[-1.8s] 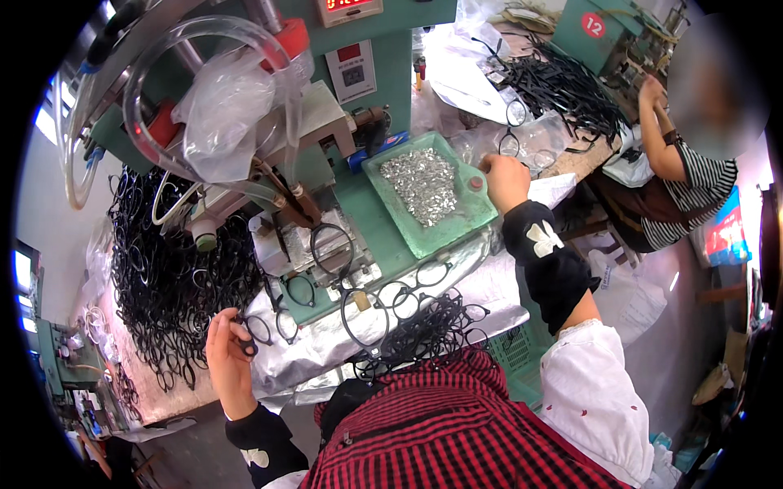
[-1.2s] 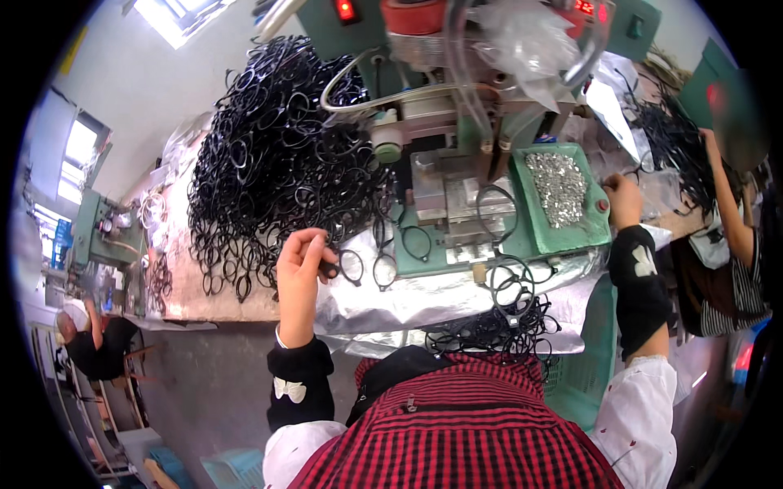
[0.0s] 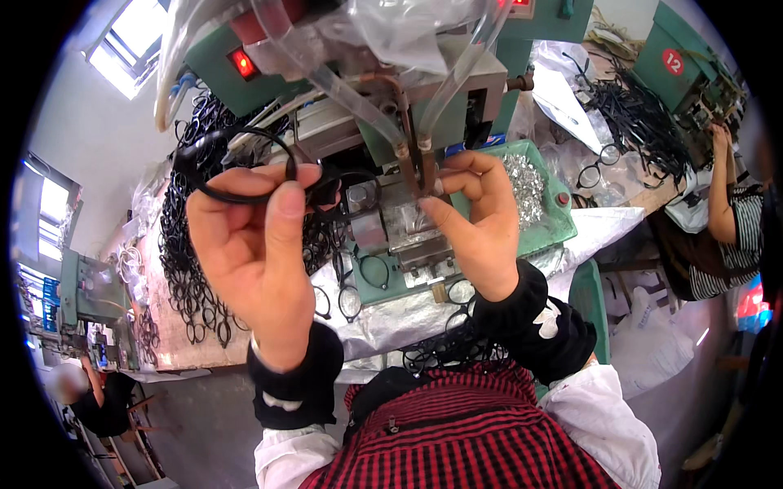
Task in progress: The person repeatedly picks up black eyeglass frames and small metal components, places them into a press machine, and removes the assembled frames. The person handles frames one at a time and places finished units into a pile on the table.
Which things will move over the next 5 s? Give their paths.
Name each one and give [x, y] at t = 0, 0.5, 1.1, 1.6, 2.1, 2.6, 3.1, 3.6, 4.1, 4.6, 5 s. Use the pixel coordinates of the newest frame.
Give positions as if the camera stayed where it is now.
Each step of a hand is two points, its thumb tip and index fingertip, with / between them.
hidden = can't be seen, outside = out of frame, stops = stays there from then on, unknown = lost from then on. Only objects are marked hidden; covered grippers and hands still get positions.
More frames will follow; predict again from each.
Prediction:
black eyeglass frame: [294, 177] [343, 263] [360, 275] [296, 254] [280, 173] [268, 173] [261, 187] [289, 250] [273, 179] [306, 290] [303, 309]
left hand: [273, 205]/[256, 192] [335, 270]/[295, 262] [370, 282]/[340, 276] [284, 270]/[257, 263] [243, 203]/[234, 191] [241, 175]/[235, 167] [243, 208]/[241, 194] [272, 256]/[268, 245] [251, 190]/[243, 177] [297, 295]/[282, 284] [305, 318]/[285, 312]
right hand: [426, 207]/[449, 164] [424, 209]/[449, 156] [427, 200]/[439, 164] [460, 207]/[460, 193] [420, 209]/[424, 199] [419, 212]/[418, 204] [443, 190]/[440, 176] [438, 208]/[436, 185] [427, 205]/[444, 160] [437, 172]/[433, 143] [394, 166]/[389, 154]

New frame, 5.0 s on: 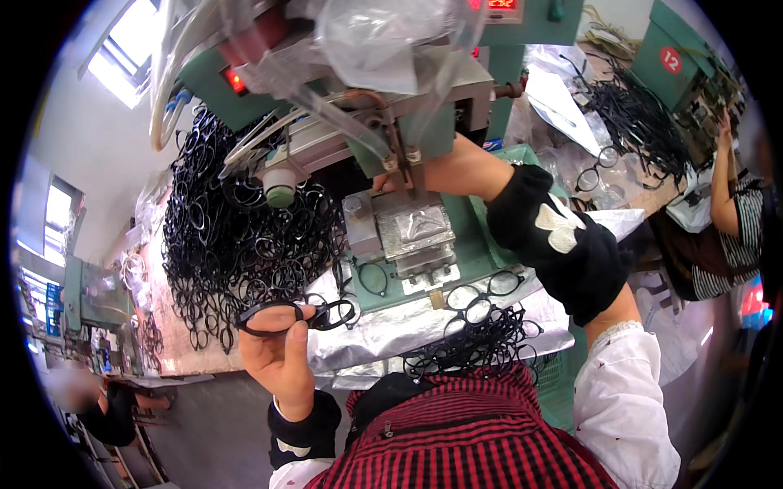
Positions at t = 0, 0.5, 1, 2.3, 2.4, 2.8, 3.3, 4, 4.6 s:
black eyeglass frame: [302, 315] [436, 256] [441, 279] [441, 279] [441, 279] hidden hidden hidden hidden
black eyeglass frame: hidden hidden hidden [267, 242] [281, 261] [297, 257] [442, 274] stops
left hand: [304, 324]/[285, 319] [445, 298]/[447, 296] [381, 323]/[383, 309] [269, 246]/[271, 241] [278, 257]/[284, 251] [315, 251]/[333, 233] [428, 267]/[447, 282] [226, 254]/[234, 243] [278, 241]/[281, 225]
right hand: [391, 174]/[386, 162] [543, 177]/[543, 171] [515, 189]/[517, 176] [434, 203]/[443, 167] [435, 203]/[446, 166] [435, 227]/[437, 169] [522, 219]/[528, 209] [523, 194]/[520, 185] [498, 216]/[495, 199]

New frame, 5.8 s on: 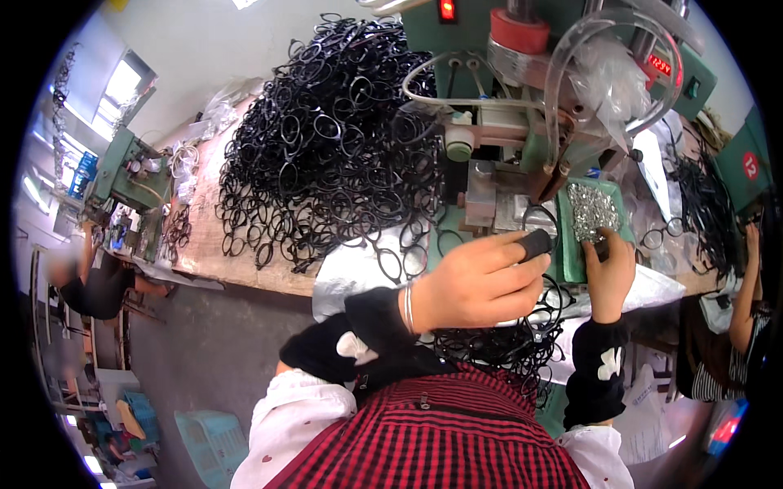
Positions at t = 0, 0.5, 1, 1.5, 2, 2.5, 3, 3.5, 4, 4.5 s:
black eyeglass frame: hidden hidden [347, 132] [362, 171] [517, 207] [543, 262] [540, 266] [540, 266] [540, 266] hidden
black eyeglass frame: hidden hidden hidden hidden hidden hidden hidden hidden [366, 199] [448, 210]
left hand: [525, 292]/[532, 286] [321, 114]/[326, 110] [344, 137]/[342, 132] [357, 169]/[367, 182] [489, 238]/[495, 230] [521, 293]/[533, 289] [275, 139]/[263, 140] [326, 115]/[321, 110] [372, 191]/[371, 192] [488, 214]/[489, 200]
right hand: [592, 247]/[602, 236] [592, 217]/[596, 213] [595, 234]/[598, 227] [544, 203]/[560, 176] [558, 227]/[573, 178] [595, 256]/[600, 252] [595, 224]/[596, 215] [618, 272]/[623, 262] [547, 204]/[565, 176] [549, 224]/[566, 173]

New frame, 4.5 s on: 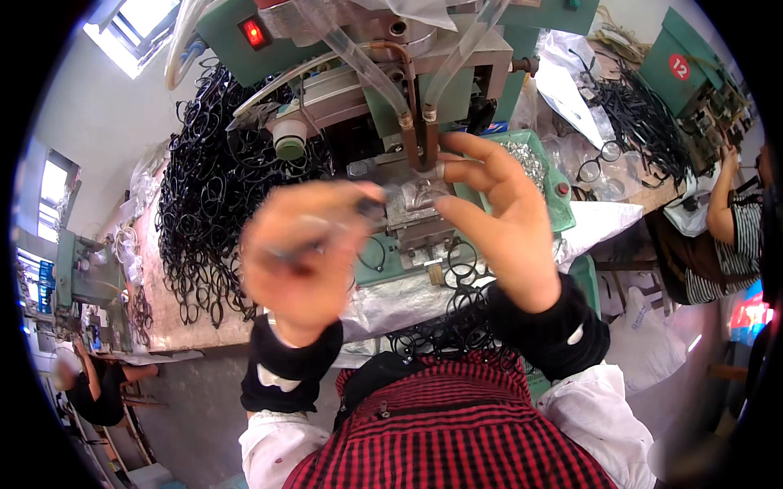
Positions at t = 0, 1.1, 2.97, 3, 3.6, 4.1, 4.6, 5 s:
black eyeglass frame: [349, 220] [459, 236] hidden hidden hidden hidden hidden hidden
dark purple eyeglass frame: hidden hidden hidden hidden [239, 165] [253, 187] [245, 192] [242, 119]
left hand: [349, 225]/[338, 213] [266, 141]/[252, 144] [434, 287]/[441, 277] [419, 295]/[429, 283] [247, 194]/[256, 193] [255, 200]/[268, 202] [244, 191]/[264, 161] [237, 132]/[255, 104]
right hand: [444, 202]/[449, 141] [516, 171]/[520, 167] [525, 187]/[531, 180] [525, 185]/[530, 180] [529, 176]/[528, 165] [521, 204]/[518, 191] [436, 177]/[448, 135] [430, 178]/[439, 137]

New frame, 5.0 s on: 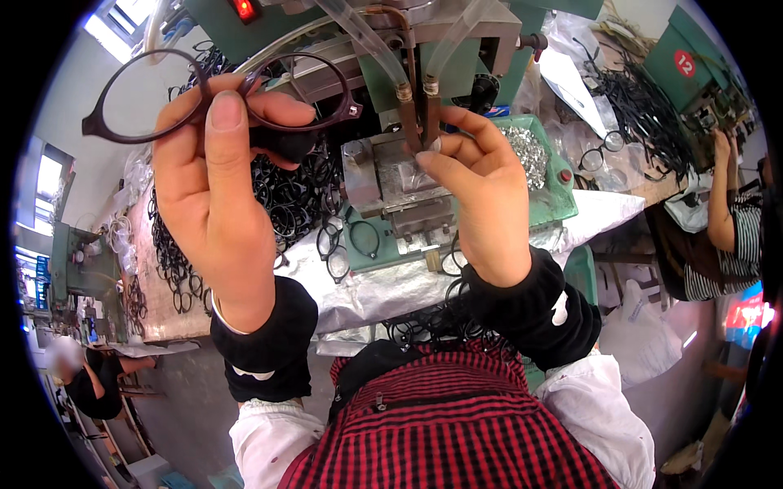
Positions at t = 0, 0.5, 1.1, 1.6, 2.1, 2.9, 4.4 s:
dark purple eyeglass frame: [224, 95] [234, 174] [439, 245] [440, 235] [440, 235] [440, 235] hidden
black eyeglass frame: hidden hidden hidden hidden hidden [305, 224] [447, 236]
left hand: [218, 109]/[239, 80] [234, 174]/[242, 135] [425, 232]/[451, 251] [395, 264]/[400, 258] [171, 268]/[169, 270] [293, 225]/[310, 224] [248, 197]/[240, 209]
right hand: [427, 158]/[436, 116] [428, 165]/[433, 143] [510, 155]/[516, 103] [527, 157]/[531, 148] [517, 155]/[516, 147] [440, 161]/[451, 131] [516, 154]/[517, 152]

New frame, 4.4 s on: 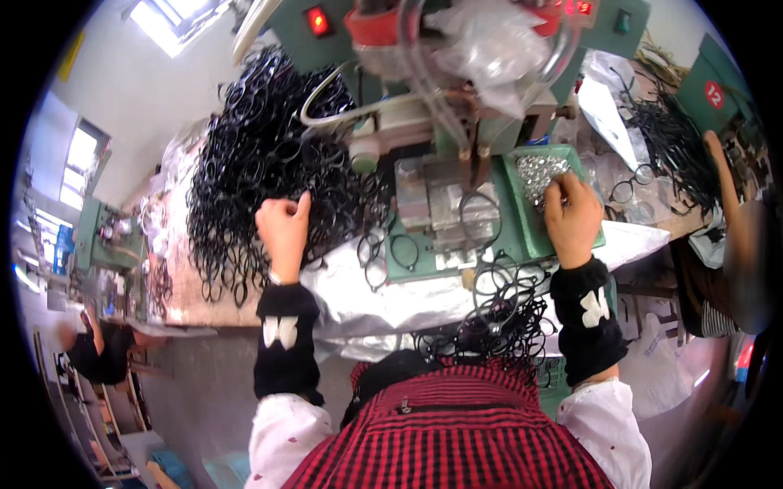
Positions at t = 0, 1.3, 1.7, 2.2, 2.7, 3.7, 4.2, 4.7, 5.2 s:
black eyeglass frame: hidden [320, 159] [490, 255] [488, 253] [488, 253] [488, 253] hidden hidden hidden
black eyeglass frame: hidden hidden hidden hidden [315, 147] [313, 201] [492, 245] [489, 254] [489, 254]
left hand: [299, 194]/[290, 205] [299, 160]/[291, 144] [471, 272]/[472, 269] [461, 308]/[463, 298] [324, 148]/[311, 155] [308, 211]/[308, 206] [469, 270]/[473, 271] [375, 296]/[375, 290] [324, 206]/[329, 197]
right hand: [558, 186]/[559, 184] [480, 186]/[492, 148] [554, 187]/[561, 156] [563, 219]/[568, 219] [558, 200]/[558, 192] [487, 190]/[503, 151] [575, 196]/[580, 174] [559, 196]/[564, 195] [570, 200]/[571, 194]

